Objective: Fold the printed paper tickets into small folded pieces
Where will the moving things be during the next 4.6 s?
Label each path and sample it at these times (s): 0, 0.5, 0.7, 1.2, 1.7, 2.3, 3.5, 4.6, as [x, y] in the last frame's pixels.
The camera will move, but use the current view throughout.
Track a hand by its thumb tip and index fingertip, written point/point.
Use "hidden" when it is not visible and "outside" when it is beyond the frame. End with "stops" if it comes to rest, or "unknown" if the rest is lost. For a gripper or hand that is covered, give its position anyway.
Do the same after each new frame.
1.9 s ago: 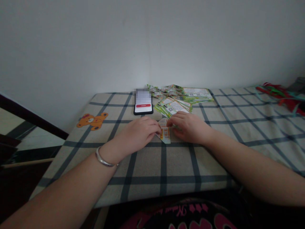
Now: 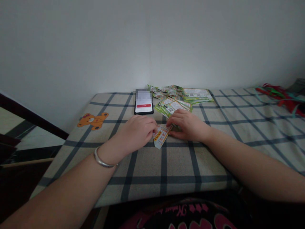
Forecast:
left hand: [153, 131]/[156, 133] [155, 131]/[155, 133] [155, 131]/[155, 133] [157, 133]/[159, 132] [160, 140]/[163, 133] [159, 137]/[162, 132] [158, 132]/[155, 133] [154, 133]/[158, 134]
right hand: [169, 132]/[168, 128] [168, 133]/[167, 132] [167, 133]/[168, 133] [167, 134]/[169, 134] [167, 134]/[169, 134] [166, 138]/[164, 136] [165, 130]/[167, 131] [164, 131]/[167, 129]

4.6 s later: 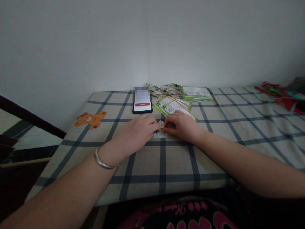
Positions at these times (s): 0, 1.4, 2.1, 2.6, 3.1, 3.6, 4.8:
folded printed paper ticket: [160, 130] [162, 130] [162, 131] [162, 130] [161, 129] [158, 129] [163, 123]
left hand: [153, 131]/[156, 132] [148, 134]/[155, 135] [141, 132]/[149, 136] [140, 132]/[145, 138] [151, 129]/[155, 125] [155, 131]/[154, 121] [158, 124]/[160, 126]
right hand: [163, 130]/[166, 128] [173, 132]/[169, 136] [178, 131]/[176, 136] [184, 127]/[180, 133] [175, 122]/[173, 124] [170, 127]/[171, 126] [172, 125]/[171, 126]

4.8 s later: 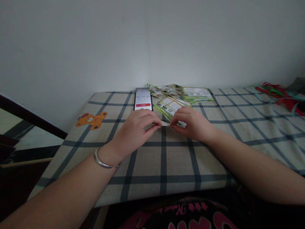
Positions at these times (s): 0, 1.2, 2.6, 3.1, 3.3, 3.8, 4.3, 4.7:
folded printed paper ticket: [164, 124] [167, 135] [168, 137] [168, 137] [166, 136] [163, 133] [163, 133] [163, 129]
left hand: [159, 124]/[161, 126] [160, 141]/[162, 135] [161, 141]/[167, 139] [159, 140]/[162, 139] [159, 137]/[161, 135] [159, 143]/[161, 132] [157, 140]/[160, 133] [156, 135]/[155, 136]
right hand: [173, 125]/[172, 127] [172, 129]/[168, 126] [172, 134]/[163, 129] [173, 135]/[164, 129] [171, 135]/[165, 128] [169, 139]/[166, 131] [170, 138]/[167, 133] [171, 133]/[172, 134]

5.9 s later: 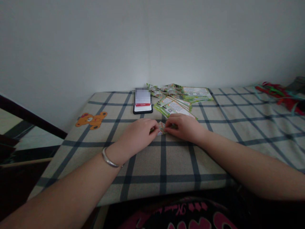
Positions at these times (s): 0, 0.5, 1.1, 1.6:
left hand: [158, 130]/[156, 131] [157, 130]/[154, 132] [153, 131]/[149, 133] [154, 132]/[158, 132]

